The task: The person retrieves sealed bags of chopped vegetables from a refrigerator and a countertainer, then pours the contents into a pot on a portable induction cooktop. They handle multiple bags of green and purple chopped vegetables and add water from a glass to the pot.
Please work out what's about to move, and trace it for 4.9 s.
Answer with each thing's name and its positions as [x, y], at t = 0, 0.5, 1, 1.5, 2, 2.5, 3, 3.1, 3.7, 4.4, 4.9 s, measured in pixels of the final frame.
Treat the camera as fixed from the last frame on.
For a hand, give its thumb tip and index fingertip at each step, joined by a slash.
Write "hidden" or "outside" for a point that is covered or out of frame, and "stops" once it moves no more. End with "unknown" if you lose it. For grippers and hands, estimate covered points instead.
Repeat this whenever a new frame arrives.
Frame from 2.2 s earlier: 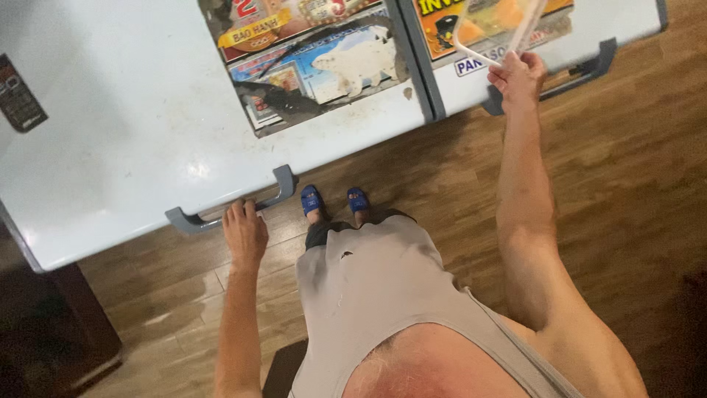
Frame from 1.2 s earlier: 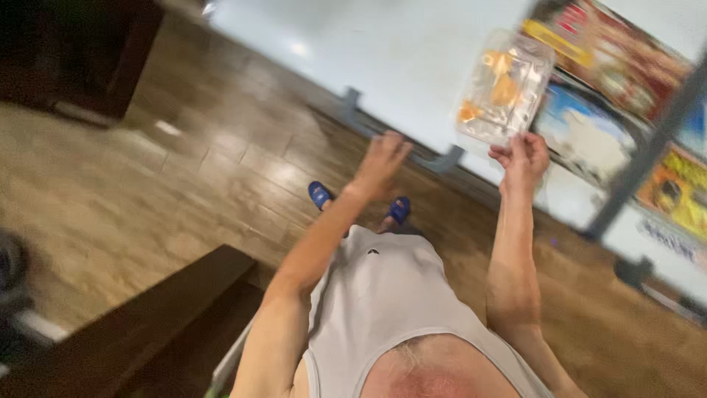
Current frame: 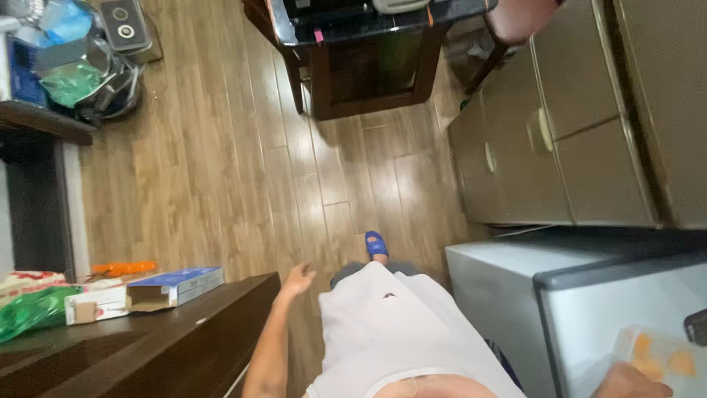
left hand: [319, 267]/[310, 257] [250, 230]/[249, 233] [171, 90]/[170, 93] [134, 55]/[136, 66] outside outside outside outside outside outside outside
right hand: [645, 339]/[671, 351] [395, 134]/[400, 126] [220, 31]/[223, 30] outside outside outside outside outside outside outside outside

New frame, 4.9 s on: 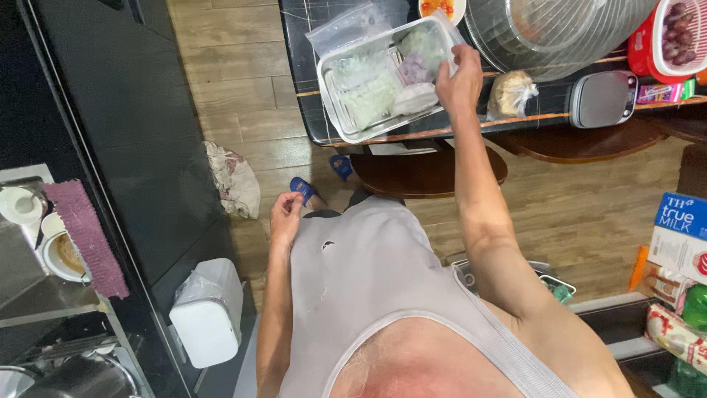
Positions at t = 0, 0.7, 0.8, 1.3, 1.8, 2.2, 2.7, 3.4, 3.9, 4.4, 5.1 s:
zip bag of pale green vegetable chunks: [425, 45] [425, 45] [425, 45] [424, 52] [437, 27] [372, 80] [359, 87] [357, 97] [358, 83] [334, 80] [298, 103]
left hand: [299, 198]/[300, 196] [332, 173]/[331, 167] [341, 169]/[340, 162] [340, 171]/[338, 163] [351, 162]/[350, 151] [358, 111]/[353, 92] [347, 123]/[333, 99] [341, 128]/[329, 100] [339, 116]/[332, 99] [316, 108]/[308, 89] [288, 131]/[279, 108]
right hand: [443, 63]/[455, 49] [421, 103]/[420, 98] [421, 101]/[421, 94] [448, 42]/[454, 39] [474, 17]/[466, 17] [422, 59]/[408, 59] [413, 63]/[401, 72] [401, 79]/[407, 73] [401, 55]/[403, 61] [398, 49]/[392, 52] [370, 81]/[391, 49]

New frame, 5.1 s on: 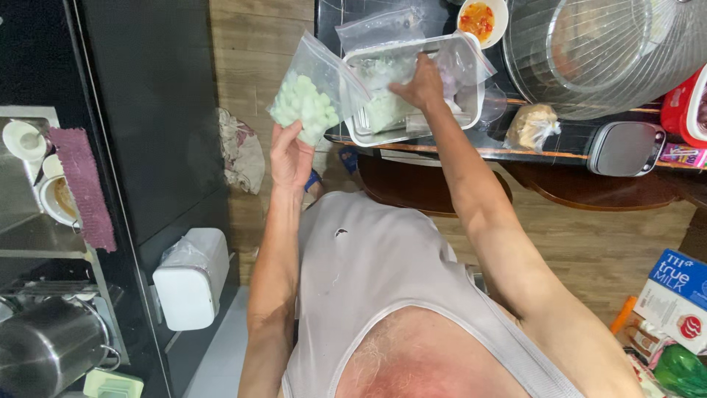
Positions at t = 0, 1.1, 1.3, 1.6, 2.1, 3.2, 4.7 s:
zip bag of pale green vegetable chunks: [313, 96] [317, 109] [316, 109] [321, 107] [327, 108] [321, 102] outside
zip bag of finely chopped pale green vegetables: [384, 108] [384, 97] [388, 94] [385, 96] [398, 99] stops
left hand: [296, 124]/[293, 98] [302, 134]/[302, 112] [301, 133]/[302, 112] [307, 132]/[308, 111] [312, 132]/[313, 112] [306, 127]/[306, 107] [118, 2]/outside
right hand: [392, 84]/[420, 55] [392, 96]/[400, 84] [401, 94]/[408, 83] [399, 104]/[408, 83] [449, 92]/[447, 98] [440, 116]/[444, 109] outside

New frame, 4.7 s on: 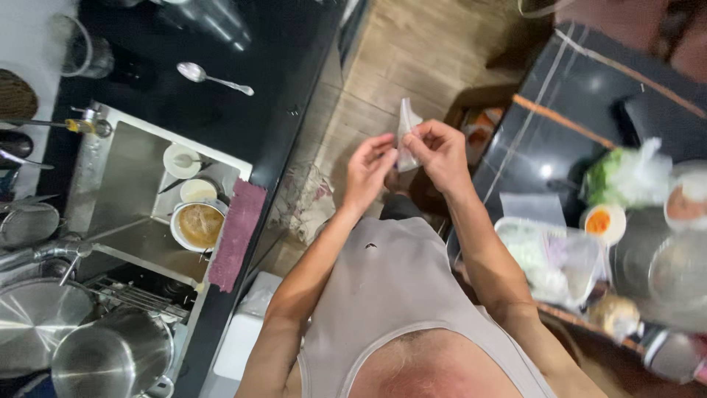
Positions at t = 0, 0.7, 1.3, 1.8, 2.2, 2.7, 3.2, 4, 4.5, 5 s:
zip bag of pale green vegetable chunks: [408, 136] [348, 20] outside outside outside outside outside outside stops
left hand: [392, 155]/[388, 139] [351, 25]/[357, 25] outside outside outside outside outside outside stops
right hand: [407, 137]/[408, 136] [361, 14]/[345, 25] outside outside outside outside outside outside outside outside

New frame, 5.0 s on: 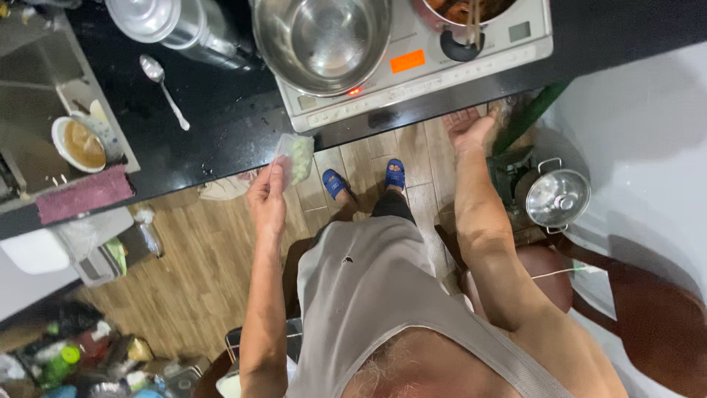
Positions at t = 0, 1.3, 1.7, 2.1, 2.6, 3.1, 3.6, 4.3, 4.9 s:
zip bag of pale green vegetable chunks: [294, 158] [287, 161] [279, 159] [247, 155] [219, 157] [221, 139] [234, 143] stops
left hand: [276, 167]/[282, 157] [272, 172]/[280, 163] [267, 172]/[273, 161] [249, 180]/[253, 165] [223, 176]/[229, 160] [224, 156]/[230, 142] [230, 148]/[235, 139] [235, 149]/[234, 140] [232, 148]/[223, 138]
right hand: [497, 107]/[466, 101] [491, 92]/[464, 91] [392, 151]/[388, 151] [251, 170]/[251, 162] [221, 167]/[223, 161] [223, 146]/[223, 142] [225, 141]/[227, 138] [234, 142]/[231, 135] [236, 139]/[234, 139]

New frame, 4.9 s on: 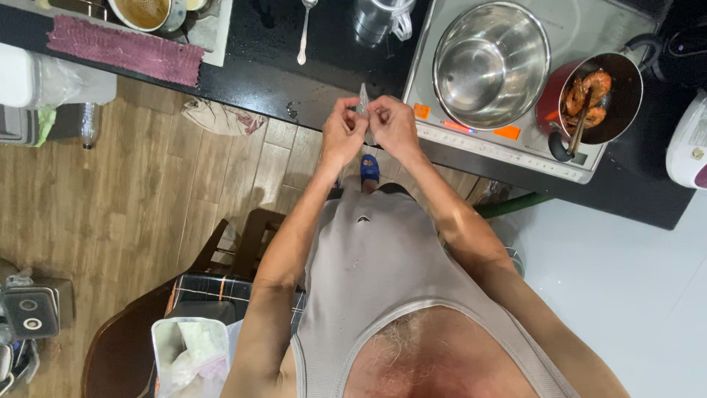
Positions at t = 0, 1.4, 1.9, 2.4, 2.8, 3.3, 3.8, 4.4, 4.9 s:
zip bag of pale green vegetable chunks: [365, 111] [361, 108] [384, 77] [384, 81] [381, 83] [385, 88] [384, 88] [379, 99] [368, 83]
left hand: [362, 118]/[357, 104] [362, 141]/[347, 93] [363, 122]/[345, 78] [369, 118]/[355, 85] [361, 117]/[354, 84] [346, 108]/[350, 95] [356, 103]/[357, 95] [359, 123]/[356, 92] [356, 104]/[343, 73]
right hand: [371, 113]/[369, 111] [383, 92]/[373, 98] [435, 45]/[423, 45] [427, 50]/[411, 50] [418, 55]/[408, 56] [420, 55]/[413, 56] [425, 46]/[408, 57] [397, 71]/[397, 76] [398, 53]/[395, 61]

